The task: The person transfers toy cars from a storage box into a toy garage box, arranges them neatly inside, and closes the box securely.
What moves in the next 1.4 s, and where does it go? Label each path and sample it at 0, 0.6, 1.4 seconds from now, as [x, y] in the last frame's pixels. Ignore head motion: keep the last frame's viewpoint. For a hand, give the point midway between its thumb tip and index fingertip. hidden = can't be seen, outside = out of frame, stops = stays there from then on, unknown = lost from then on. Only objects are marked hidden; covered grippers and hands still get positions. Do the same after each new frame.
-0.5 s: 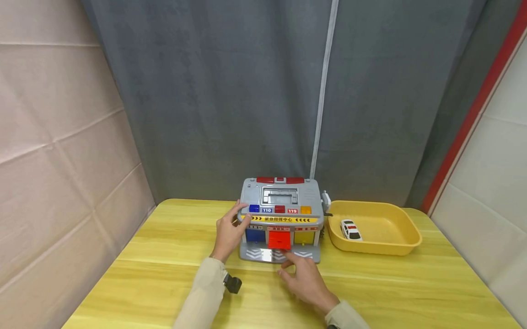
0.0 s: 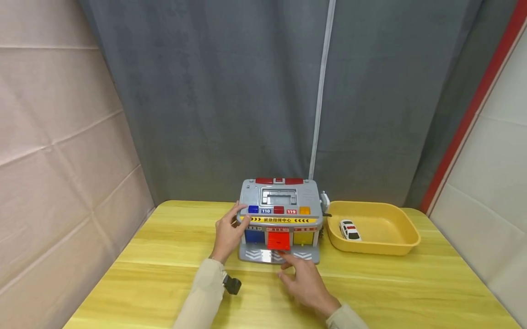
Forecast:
right hand: [278, 267] [271, 275] unknown

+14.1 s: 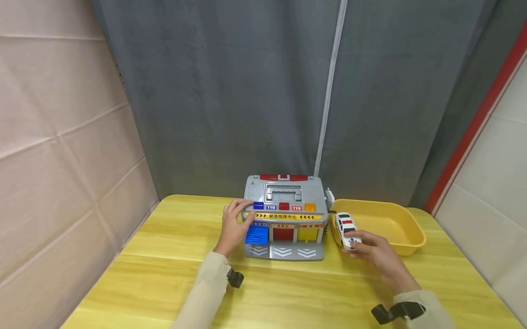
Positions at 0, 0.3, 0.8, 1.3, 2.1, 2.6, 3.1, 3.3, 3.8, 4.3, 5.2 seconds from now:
white toy police car: [348, 230] [342, 239] [334, 250] [319, 257] [279, 260] [267, 255] [261, 251] [259, 249] [257, 248] hidden hidden
right hand: [347, 241] [341, 250] [332, 261] [317, 271] [278, 274] [264, 265] [257, 254] [256, 251] [256, 250] [257, 252] [254, 259]

